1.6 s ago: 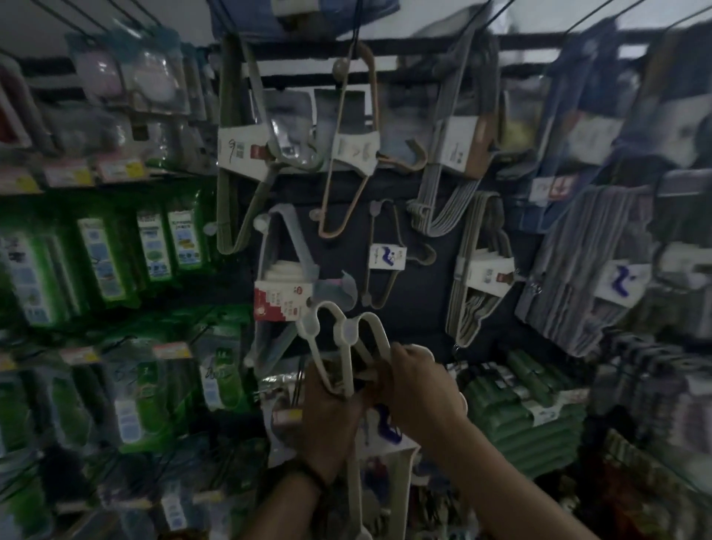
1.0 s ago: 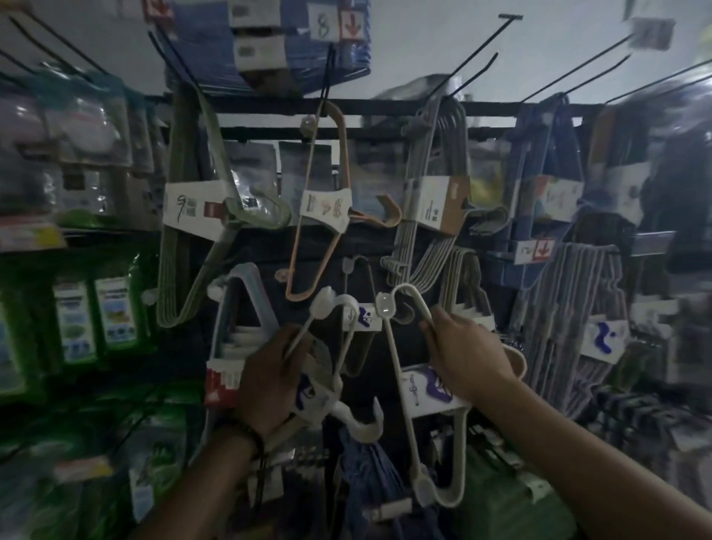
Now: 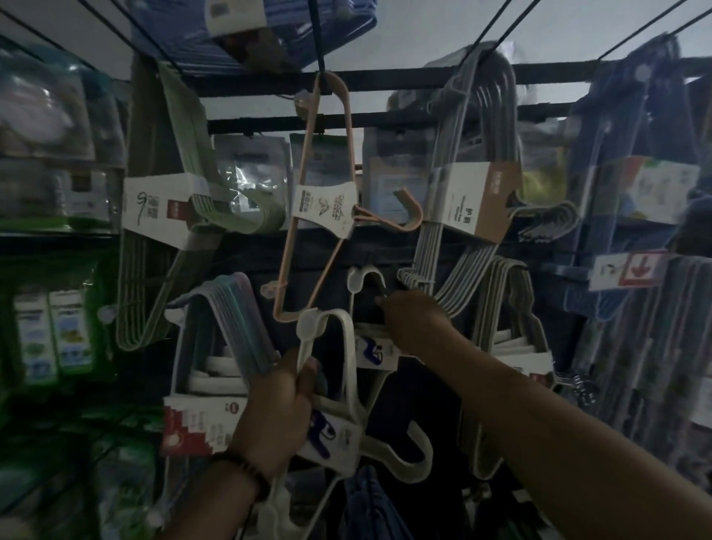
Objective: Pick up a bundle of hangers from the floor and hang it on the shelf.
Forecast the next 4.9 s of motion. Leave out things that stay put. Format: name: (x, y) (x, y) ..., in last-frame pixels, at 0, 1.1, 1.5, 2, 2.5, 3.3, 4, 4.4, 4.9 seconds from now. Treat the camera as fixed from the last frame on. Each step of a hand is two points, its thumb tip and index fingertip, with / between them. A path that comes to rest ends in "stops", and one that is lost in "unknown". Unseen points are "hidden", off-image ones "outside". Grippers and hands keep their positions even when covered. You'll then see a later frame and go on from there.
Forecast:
white hanger bundle with purple-logo label: (328, 434) (380, 366) (378, 357) (365, 395) hidden hidden hidden hidden hidden
left hand: (311, 358)/(326, 368) (382, 371)/(361, 344) (374, 425)/(356, 378) outside unknown
right hand: (392, 316)/(384, 305) (393, 328)/(400, 310) (396, 342)/(400, 336) outside unknown

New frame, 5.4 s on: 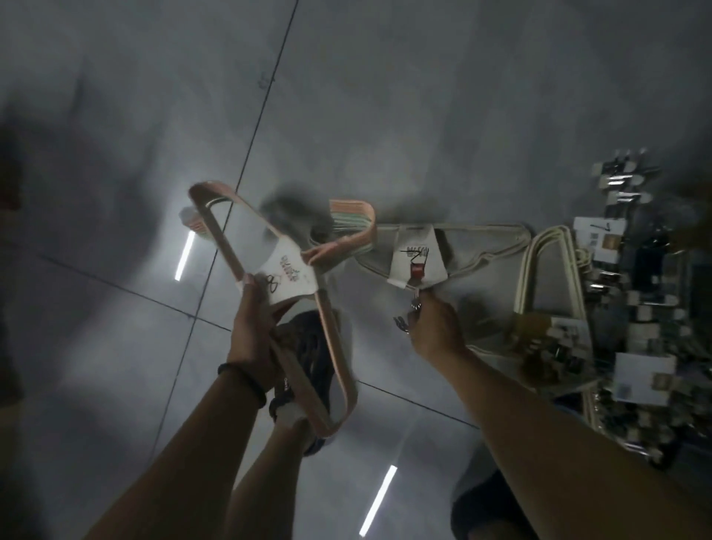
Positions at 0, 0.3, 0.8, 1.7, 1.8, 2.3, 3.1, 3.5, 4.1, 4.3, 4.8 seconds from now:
pink and mint hanger bundle: (285, 278) (279, 294) (384, 268) (386, 281) (386, 281) (386, 281) (389, 270) (648, 339) hidden hidden hidden
beige wire hanger bundle with white and red label: (417, 256) (424, 201) (460, 164) (366, 234) (342, 244) (381, 287) (372, 291) (448, 315) hidden hidden hidden
left hand: (261, 278)/(298, 282) (250, 307)/(297, 308) (367, 266)/(372, 290) (292, 196)/(351, 214) (307, 225)/(350, 222) (376, 330)/(367, 291) (358, 268)/(363, 279) (432, 300)/(417, 286) unknown
right hand: (413, 313)/(415, 308) (438, 241)/(423, 240) (473, 228)/(460, 228) (509, 203)/(485, 177) (504, 210)/(486, 185) (446, 279)/(448, 266) (373, 291)/(389, 287) (468, 323)/(456, 318) unknown

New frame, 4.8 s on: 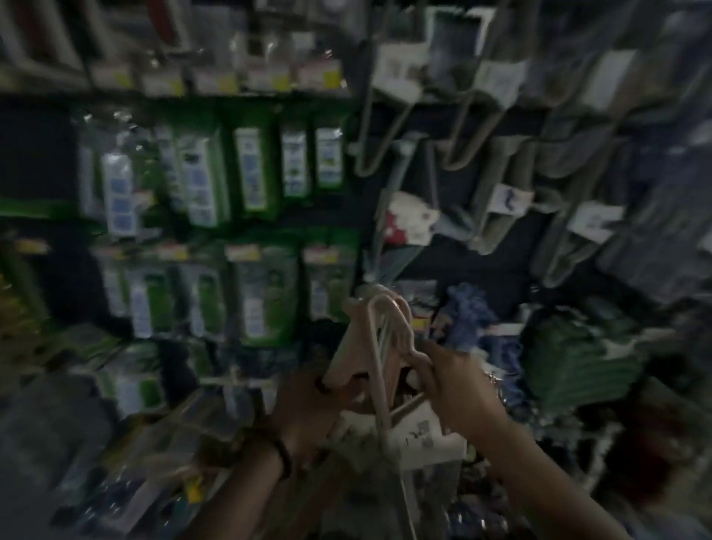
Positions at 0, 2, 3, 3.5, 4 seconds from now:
pink and mint hanger bundle: (362, 406) (661, 232) (597, 224) (626, 191) (523, 85)
beige wire hanger bundle with white and red label: (421, 434) (674, 230) (622, 210) (620, 186) (620, 186)
left hand: (366, 379)/(358, 374) (654, 189)/(622, 202) (571, 176)/(576, 182) (593, 130)/(587, 143) outside/(519, 33)
right hand: (415, 354)/(410, 355) (682, 187)/(678, 184) (621, 195)/(616, 203) (604, 128)/(615, 131) outside

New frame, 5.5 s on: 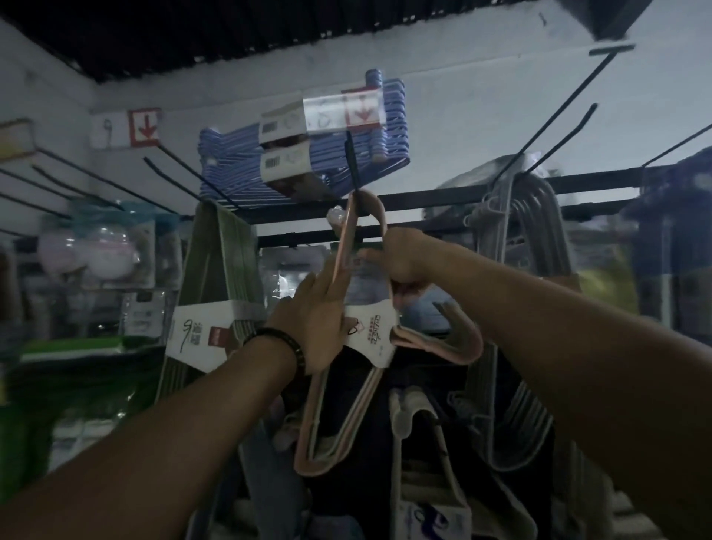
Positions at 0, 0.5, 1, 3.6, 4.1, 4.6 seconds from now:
pink and mint hanger bundle: (365, 332) (277, 382) hidden hidden hidden hidden
left hand: (349, 317)/(350, 257) (174, 441)/(179, 441) unknown
right hand: (361, 247)/(390, 275) (232, 309)/(253, 347) unknown

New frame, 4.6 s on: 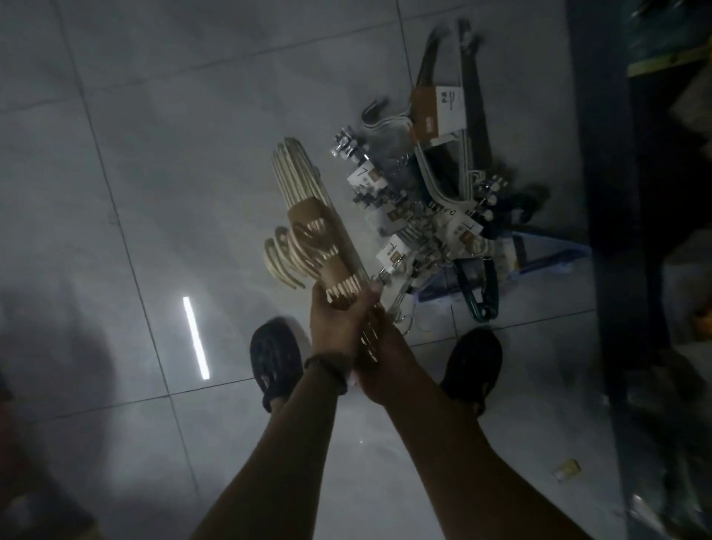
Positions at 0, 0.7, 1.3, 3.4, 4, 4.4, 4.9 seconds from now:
cream hanger bundle with brown label: (320, 239) (315, 240) (284, 238) (342, 234) (339, 236) (342, 236) (332, 226)
grey hanger bundle with brown label: (437, 114) (437, 114) (437, 114) (363, 244) (350, 252) (351, 244) (343, 229)
metal clip hanger bundle: (394, 256) (393, 255) (394, 237) (353, 187) stops
left hand: (378, 285)/(345, 274) (347, 277)/(322, 270) (295, 286)/(286, 274) (362, 276)/(357, 272) (335, 290)/(325, 288) (354, 272)/(342, 265) (339, 271)/(345, 271)
right hand: (389, 300)/(344, 293) (371, 313)/(378, 335) (367, 261)/(365, 276) (404, 132)/(415, 132) (370, 208)/(388, 161) (346, 267)/(355, 260) (348, 275)/(350, 273)

